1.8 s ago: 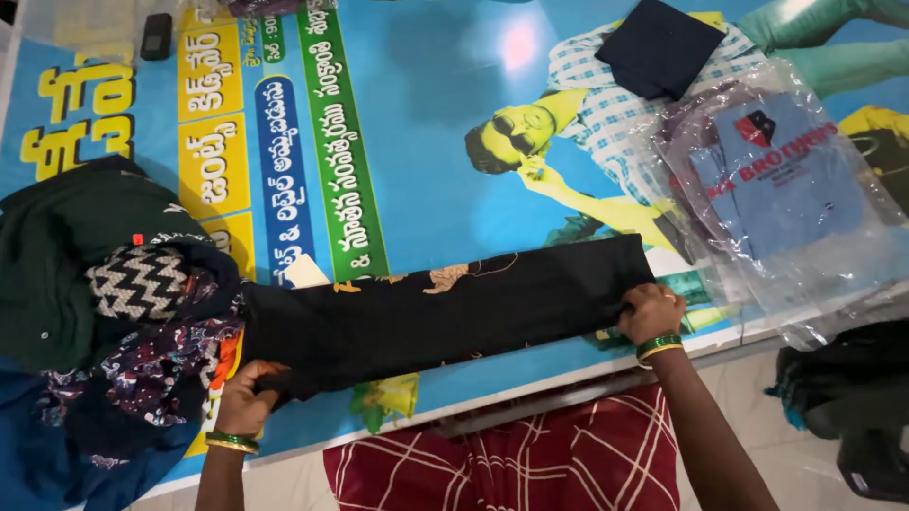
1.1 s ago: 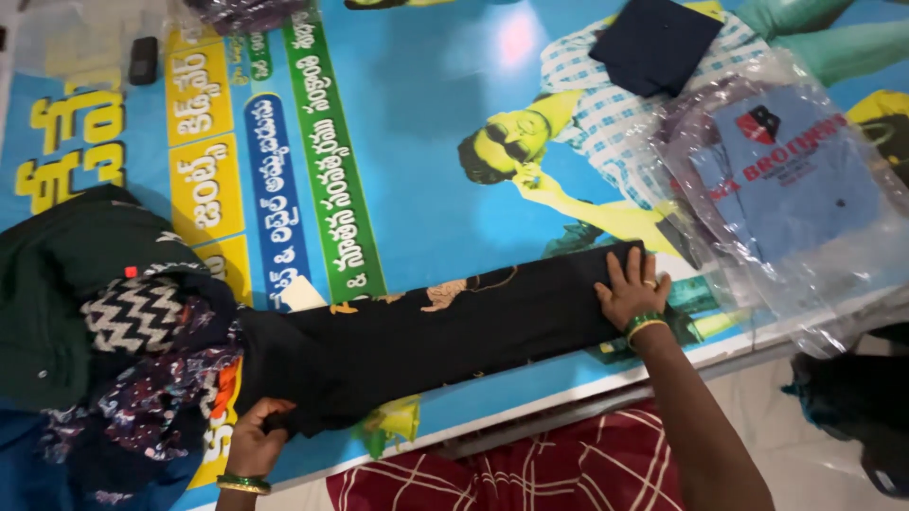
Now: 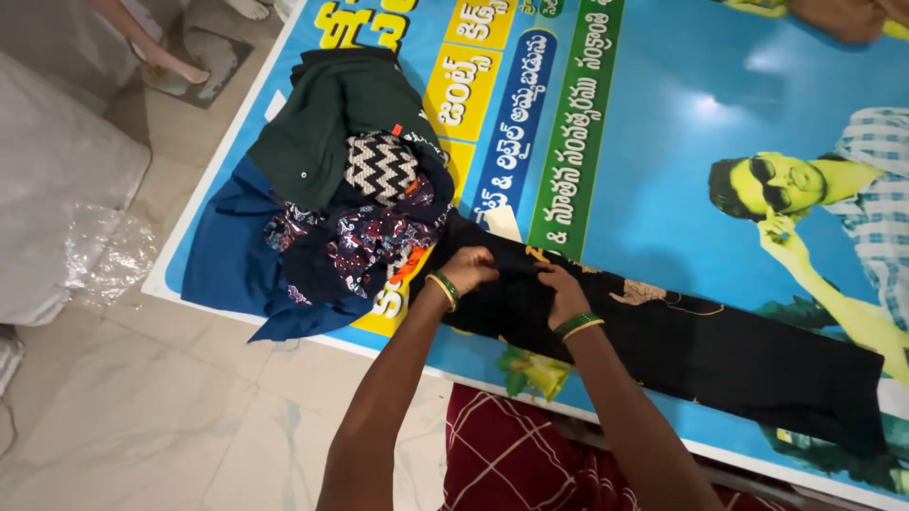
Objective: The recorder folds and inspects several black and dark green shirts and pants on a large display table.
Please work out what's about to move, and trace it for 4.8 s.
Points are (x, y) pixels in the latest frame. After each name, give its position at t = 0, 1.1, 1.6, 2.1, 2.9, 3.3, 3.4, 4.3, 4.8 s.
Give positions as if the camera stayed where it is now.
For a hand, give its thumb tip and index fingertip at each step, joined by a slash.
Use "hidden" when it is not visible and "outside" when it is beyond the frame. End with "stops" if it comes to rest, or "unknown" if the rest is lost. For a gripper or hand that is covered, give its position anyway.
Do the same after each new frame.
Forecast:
black T-shirt with gold print: (646, 338) (645, 335) (648, 338) (629, 329) (598, 333) (599, 330) (601, 329) (564, 318) (553, 309)
left hand: (501, 281)/(497, 273) (464, 269)/(459, 267) (457, 272)/(449, 271) (504, 298)/(494, 265) (573, 352)/(572, 318) (634, 412)/(630, 365) (652, 406)/(645, 369) (663, 329)/(662, 313) (603, 314)/(591, 288)
right hand: (541, 276)/(533, 263) (520, 277)/(535, 252) (554, 276)/(550, 264) (561, 293)/(568, 273) (851, 399)/(878, 407) (818, 401)/(834, 400) (831, 400)/(844, 396) (743, 387)/(749, 371) (743, 381)/(752, 369)

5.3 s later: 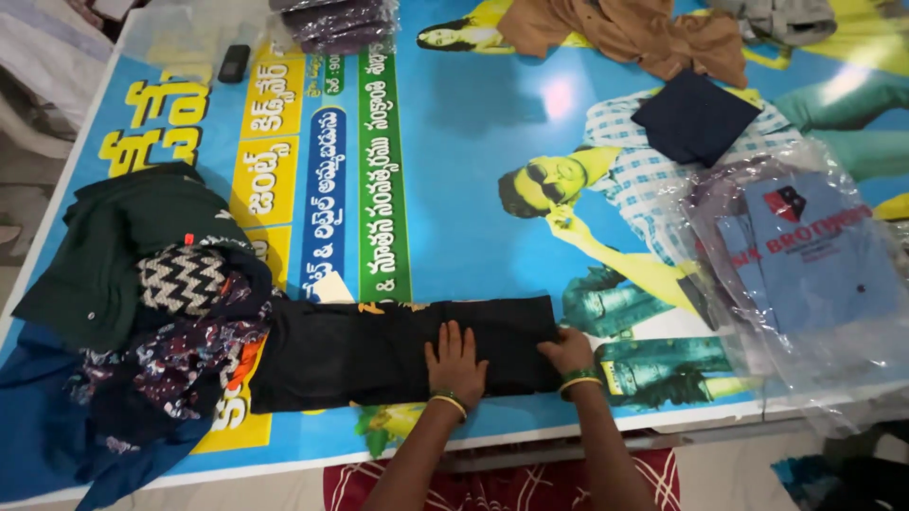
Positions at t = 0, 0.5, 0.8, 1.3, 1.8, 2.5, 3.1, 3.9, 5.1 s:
black T-shirt with gold print: (409, 351) (506, 340) (467, 341) (451, 338) (449, 341) (432, 345) (642, 317) (677, 324) (663, 322)
left hand: (485, 363)/(467, 328) (591, 359)/(568, 327) (524, 309)/(533, 313) (396, 311)/(399, 316) (384, 328)/(376, 323) (378, 335)/(362, 329) (392, 409)/(371, 385) stops
right hand: (541, 341)/(551, 332) (637, 324)/(639, 322) (553, 308)/(562, 302) (405, 341)/(401, 321) (477, 339)/(486, 307) (482, 346)/(482, 343) (684, 363)/(677, 366) (631, 375)/(663, 342) (693, 356)/(733, 354)

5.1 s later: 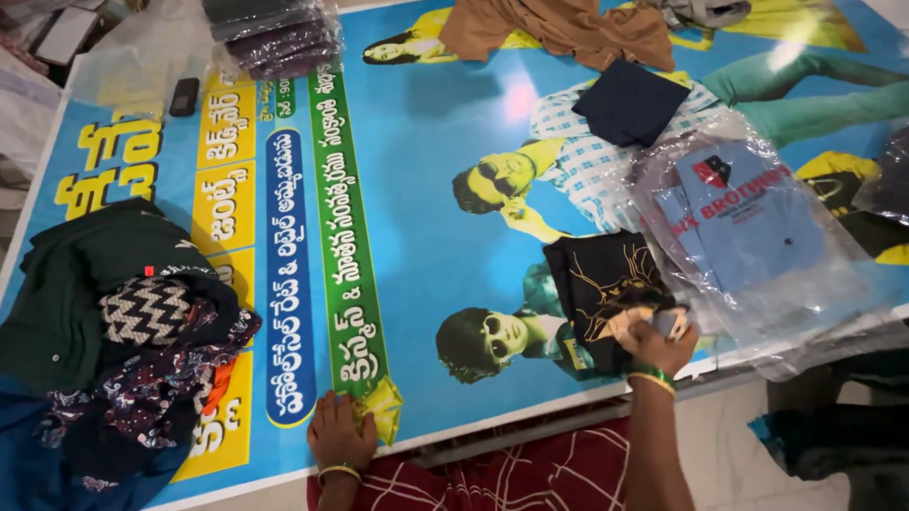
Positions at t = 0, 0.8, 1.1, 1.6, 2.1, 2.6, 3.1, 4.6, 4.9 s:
black T-shirt with gold print: (614, 295) (732, 174) (720, 210) (725, 164) (623, 250) (464, 300) (455, 278) (452, 322) (449, 322)
left hand: (368, 415)/(344, 395) (371, 416)/(348, 391) (371, 418)/(348, 395) (370, 421)/(347, 398) (407, 398)/(372, 363) (465, 347)/(470, 338) (437, 352)/(423, 344) (401, 385)/(385, 365) (435, 366)/(431, 325)
right hand: (643, 323)/(679, 316) (829, 169)/(856, 156) (786, 241)/(797, 240) (775, 118)/(798, 116) (680, 192)/(680, 169) (484, 216)/(484, 210) (480, 224)/(477, 201) (512, 377)/(505, 328) (511, 360)/(504, 327)

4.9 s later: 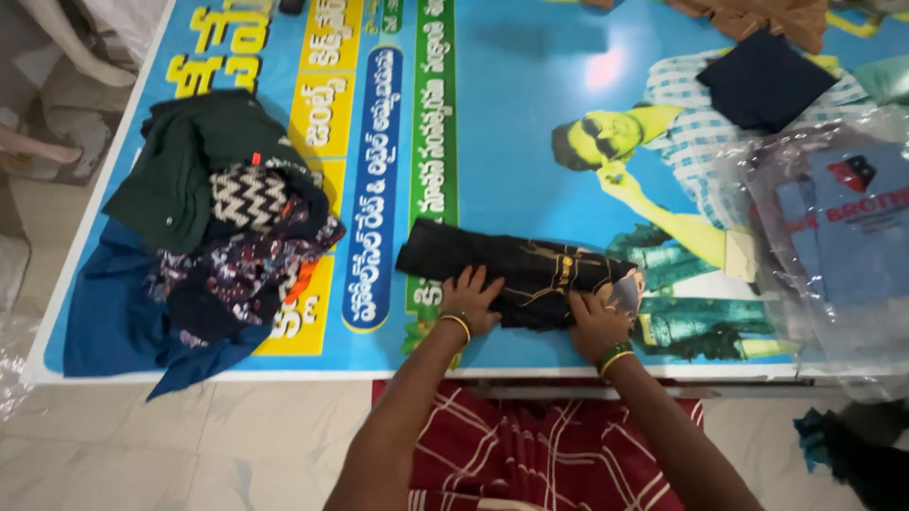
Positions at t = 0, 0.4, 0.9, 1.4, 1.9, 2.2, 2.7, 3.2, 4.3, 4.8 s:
black T-shirt with gold print: (518, 277) (510, 289) (524, 296) (521, 301) (514, 297) (512, 297) (520, 298) (521, 295) (527, 291) (499, 301)
left hand: (497, 315)/(500, 276) (485, 283)/(485, 280) (457, 256)/(445, 242) (403, 295)/(398, 289) (420, 304)/(393, 296) (397, 297)/(382, 294) (413, 292)/(406, 299) (407, 283)/(404, 279) (439, 280)/(430, 259) (382, 294)/(373, 278)
right hand: (572, 327)/(573, 293) (579, 313)/(577, 301) (591, 267)/(594, 238) (594, 316)/(585, 283) (525, 306)/(536, 280) (515, 304)/(531, 278) (540, 290)/(559, 269) (481, 333)/(478, 321) (505, 295)/(529, 265) (558, 274)/(558, 256)

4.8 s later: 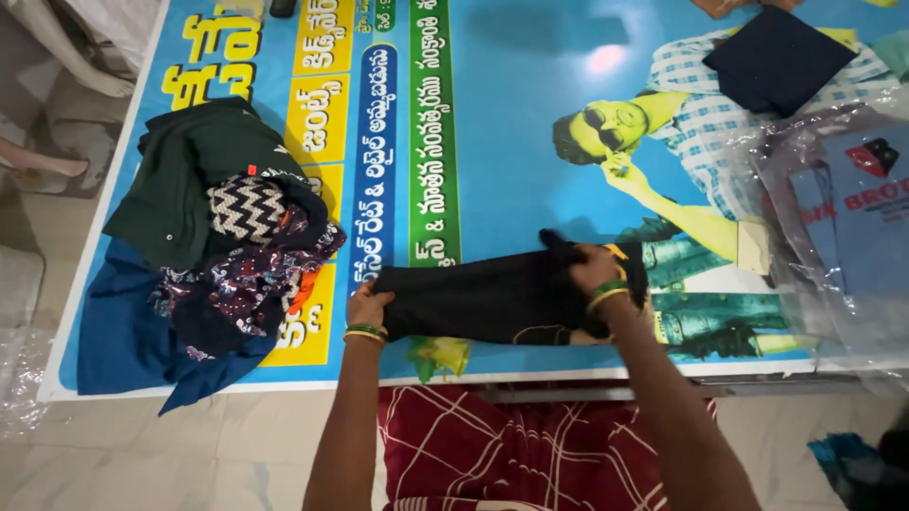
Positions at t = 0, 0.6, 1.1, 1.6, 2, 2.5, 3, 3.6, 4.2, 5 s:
black T-shirt with gold print: (511, 295) (536, 296) (558, 298) (598, 299) (601, 293) (606, 293) (608, 290) (555, 298) (539, 298) (547, 300)
left hand: (391, 292)/(382, 276) (323, 293)/(313, 271) (346, 284)/(324, 282) (444, 259)/(433, 229) (422, 281)/(422, 275) (420, 333)/(421, 333) (476, 300)/(455, 298) (501, 270)/(489, 263) (571, 369)/(562, 337) (534, 373)/(528, 342)
right hand: (572, 265)/(571, 246) (723, 283)/(734, 263) (477, 307)/(467, 283) (510, 264)/(491, 269) (519, 282)/(521, 273) (568, 268)/(580, 256) (552, 288)/(558, 267) (507, 276)/(491, 275) (596, 280)/(602, 266) (585, 289)/(610, 276)

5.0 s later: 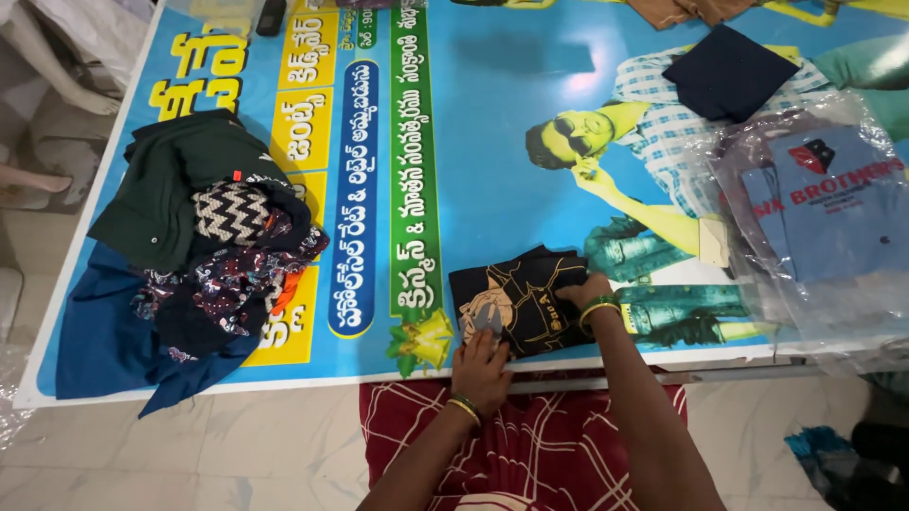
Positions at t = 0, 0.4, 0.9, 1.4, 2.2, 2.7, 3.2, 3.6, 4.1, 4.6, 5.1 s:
black T-shirt with gold print: (523, 304) (520, 301) (541, 292) (599, 255) (564, 302) (565, 302) (571, 306) (617, 280) (879, 157) (819, 208) (820, 225)
left hand: (510, 372)/(504, 342) (509, 371)/(504, 341) (455, 349)/(440, 327) (455, 350)/(434, 330) (451, 350)/(433, 331) (451, 351)/(432, 332) (448, 355)/(432, 337) (447, 361)/(429, 342) unknown
right hand: (558, 293)/(582, 281) (556, 296)/(562, 282) (578, 274)/(580, 257) (563, 291)/(559, 268) (573, 314)/(576, 302) (592, 291)/(606, 294) (594, 297)/(597, 284) (620, 263)/(628, 248) (861, 188)/(891, 192) (796, 245)/(810, 249) (600, 316)/(605, 306)

